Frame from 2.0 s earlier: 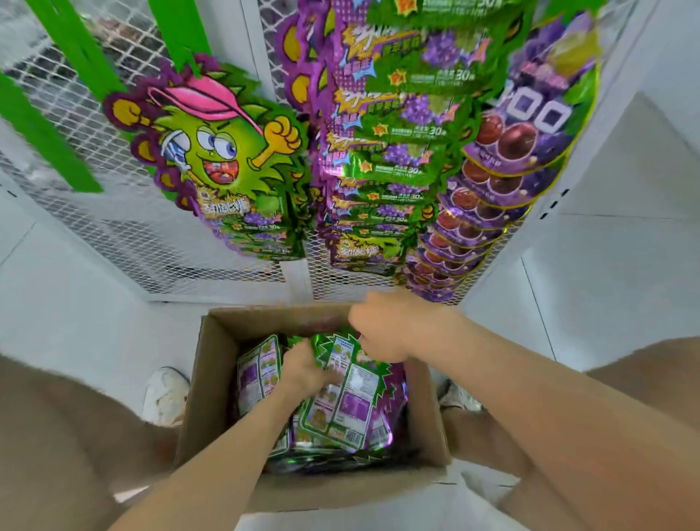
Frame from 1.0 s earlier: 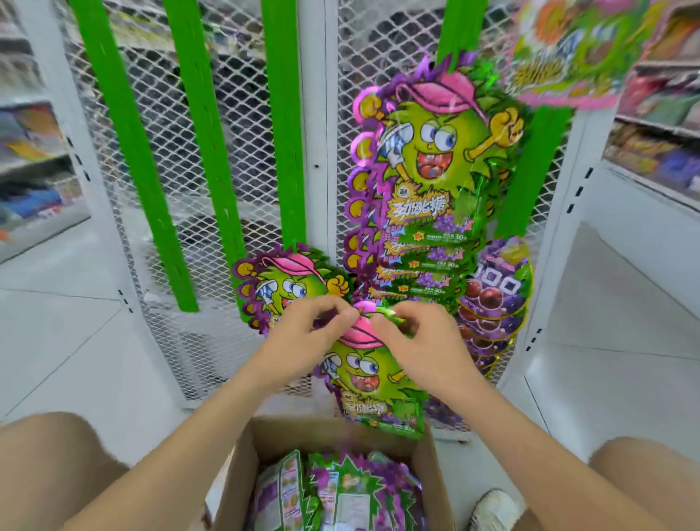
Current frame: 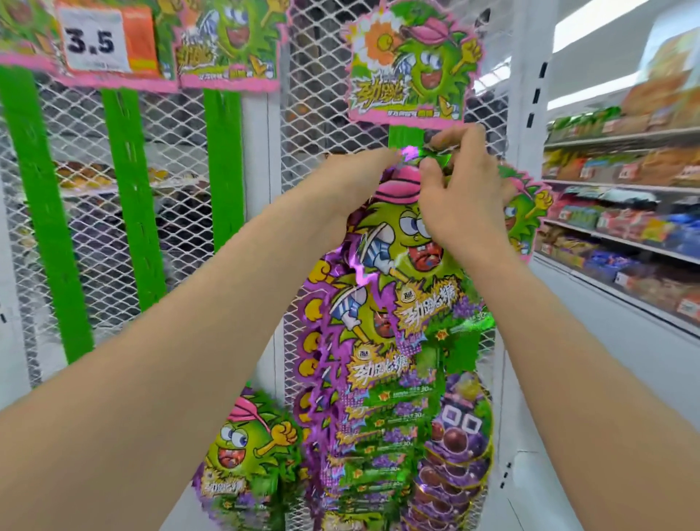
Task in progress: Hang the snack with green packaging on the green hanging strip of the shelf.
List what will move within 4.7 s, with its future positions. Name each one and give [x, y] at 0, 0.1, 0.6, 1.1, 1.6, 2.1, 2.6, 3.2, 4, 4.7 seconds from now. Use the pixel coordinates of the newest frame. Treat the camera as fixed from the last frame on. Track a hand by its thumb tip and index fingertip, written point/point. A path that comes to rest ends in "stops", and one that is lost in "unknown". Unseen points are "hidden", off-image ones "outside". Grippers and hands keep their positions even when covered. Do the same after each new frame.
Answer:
green and purple cartoon candy packet: [419, 247] [420, 249] [394, 294] [394, 294] [394, 294] [394, 294] [394, 294] hidden hidden hidden
green and purple cartoon candy packet: outside outside outside outside outside outside outside [406, 233] [415, 237] [389, 242]
left hand: [415, 151]/[389, 173] [419, 152]/[393, 176] [354, 269]/[366, 224] outside outside outside [284, 487]/[278, 477] [364, 166]/[369, 143] [401, 153]/[394, 153] outside
right hand: [434, 162]/[440, 142] [436, 160]/[441, 141] [403, 283]/[398, 258] outside outside outside [331, 497]/[324, 473] [432, 151]/[425, 141] [422, 149]/[428, 135] outside

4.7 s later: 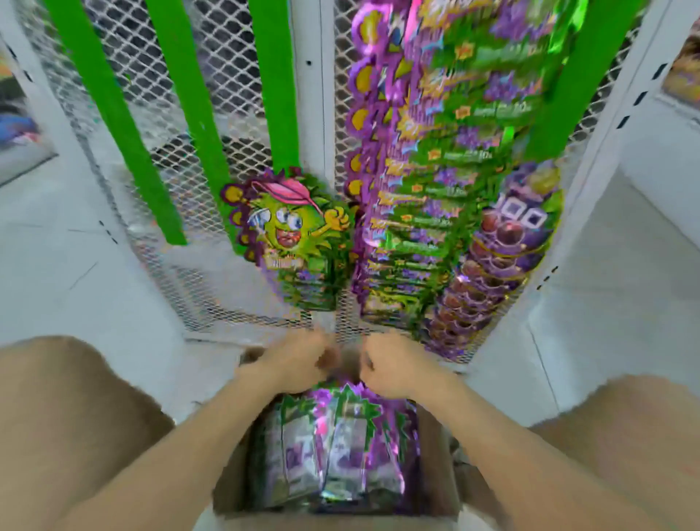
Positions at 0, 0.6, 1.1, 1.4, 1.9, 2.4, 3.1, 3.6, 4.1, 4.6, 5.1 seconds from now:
green and purple cartoon candy packet: [293, 449] [292, 441] [297, 374] [294, 282] [305, 228] [290, 204] [290, 225] [282, 204] stops
green and purple cartoon candy packet: [350, 443] [350, 443] [350, 443] [350, 443] [350, 443] [350, 443] [350, 443] [350, 443] [312, 441] [308, 446] [310, 374]
left hand: [325, 368]/[330, 366] [326, 437]/[305, 401] [300, 350]/[299, 352] [273, 249]/[275, 239] [268, 115]/[272, 106] [262, 97]/[277, 134] [268, 167]/[270, 135] [317, 406]/[309, 392] [326, 428]/[314, 374] [320, 431]/[298, 404] [318, 350]/[304, 327]
right hand: [365, 366]/[374, 370] [348, 376]/[346, 375] [337, 361]/[341, 327] [303, 263]/[337, 259] [306, 194]/[316, 182] [282, 119]/[300, 151] [303, 170]/[321, 184] [336, 349]/[349, 342] [351, 357]/[359, 351] [355, 375]/[365, 372] [307, 387]/[324, 339]

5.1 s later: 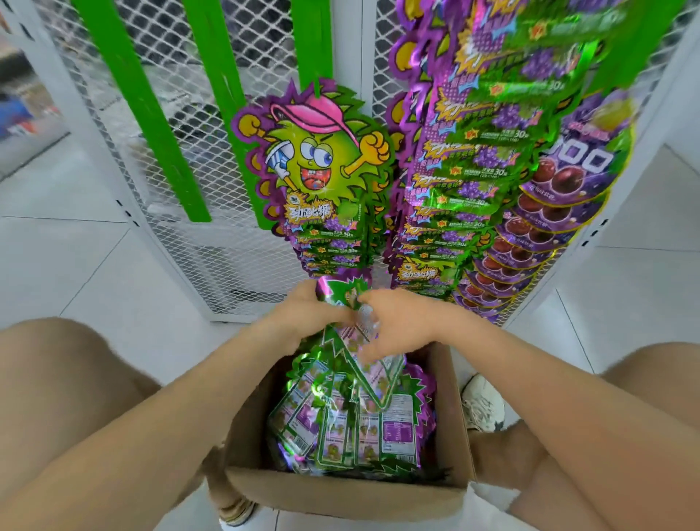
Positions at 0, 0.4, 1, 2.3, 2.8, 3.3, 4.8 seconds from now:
green and purple cartoon candy packet: [359, 348] [319, 285] [340, 151] [331, 151] [322, 146] [322, 146] hidden
green and purple cartoon candy packet: [387, 424] [387, 424] [387, 424] [387, 424] [374, 420] [366, 376] [339, 112]
left hand: [363, 324]/[345, 301] [322, 218]/[335, 237] [327, 82]/[323, 85] [304, 95]/[293, 40] unknown
right hand: [358, 361]/[367, 313] [340, 291]/[361, 283] [365, 116]/[363, 97] [353, 74]/[366, 67] [382, 452]/[392, 415] [366, 347]/[359, 354] [364, 18]/[363, 20]

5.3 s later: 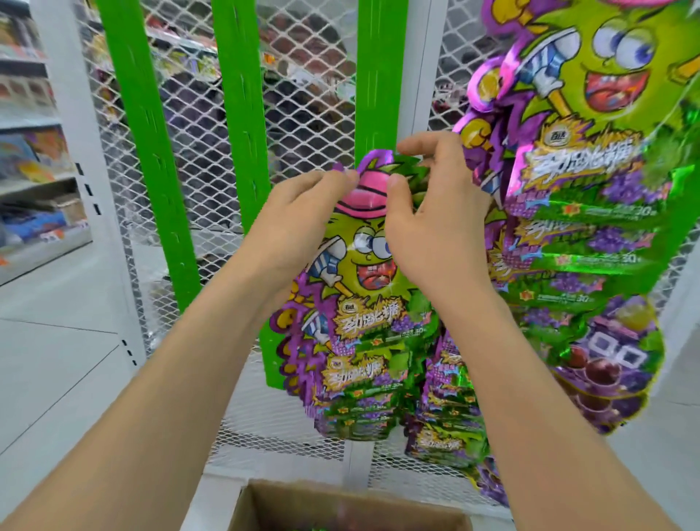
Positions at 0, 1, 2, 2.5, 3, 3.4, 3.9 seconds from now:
green and purple cartoon candy packet: [374, 266] [376, 287] [351, 276] stops
green and purple cartoon candy packet: outside outside outside outside outside [349, 484] [342, 424]
left hand: [360, 177]/[370, 187] [353, 167]/[378, 203] [351, 529]/[344, 520] unknown
right hand: [398, 179]/[405, 148] [388, 179]/[410, 158] outside outside outside [339, 514]/[352, 485] [362, 373]/[351, 369]

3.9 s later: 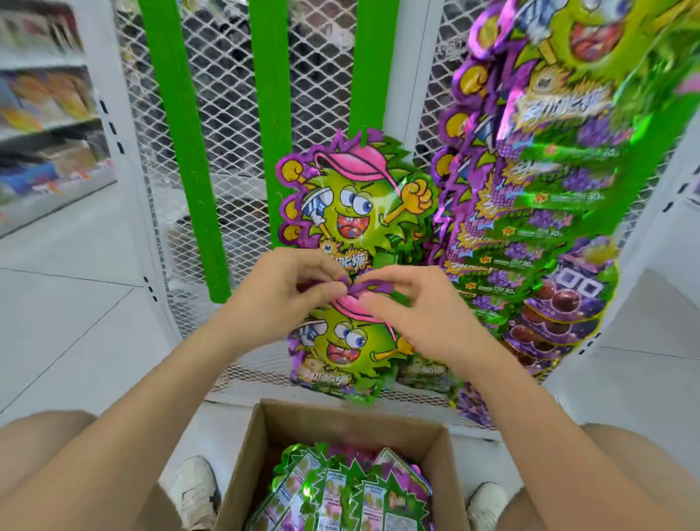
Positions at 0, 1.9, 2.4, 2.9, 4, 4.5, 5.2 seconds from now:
green and purple cartoon candy packet: [346, 344] [358, 203] [358, 203] [358, 203] hidden hidden hidden
green and purple cartoon candy packet: [385, 507] [385, 507] outside [353, 438] [382, 186] [399, 145] [367, 182]
left hand: [342, 288]/[343, 286] [344, 366]/[344, 355] unknown
right hand: [366, 290]/[357, 289] [357, 364]/[360, 368] [357, 518]/[399, 484] [364, 454]/[374, 462] [426, 73]/[423, 59] outside [398, 210]/[384, 203]

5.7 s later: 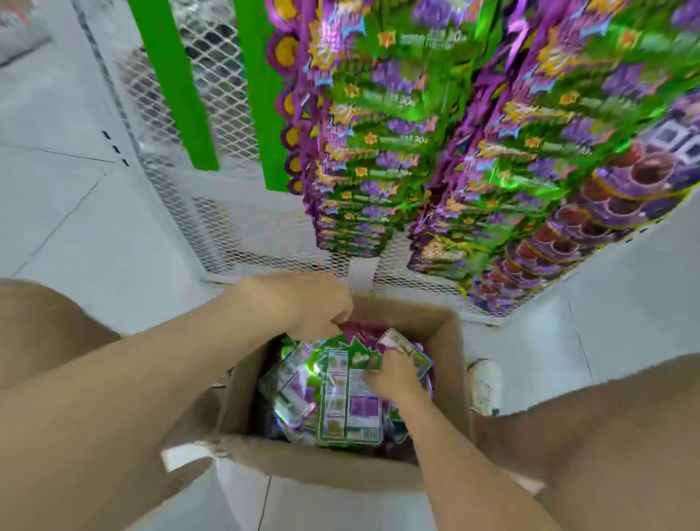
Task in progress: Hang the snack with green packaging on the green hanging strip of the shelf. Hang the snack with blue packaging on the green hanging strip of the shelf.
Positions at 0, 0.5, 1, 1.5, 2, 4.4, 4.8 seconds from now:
green and purple cartoon candy packet: [351, 394] [353, 365] [313, 311] [360, 185] outside [400, 11] [400, 11]
blue and pink cartoon candy packet: hidden hidden hidden hidden hidden [379, 366] [366, 333]
right hand: [359, 376]/[382, 375] [352, 354]/[379, 324] [316, 332]/[324, 309] [430, 65]/[426, 42] unknown

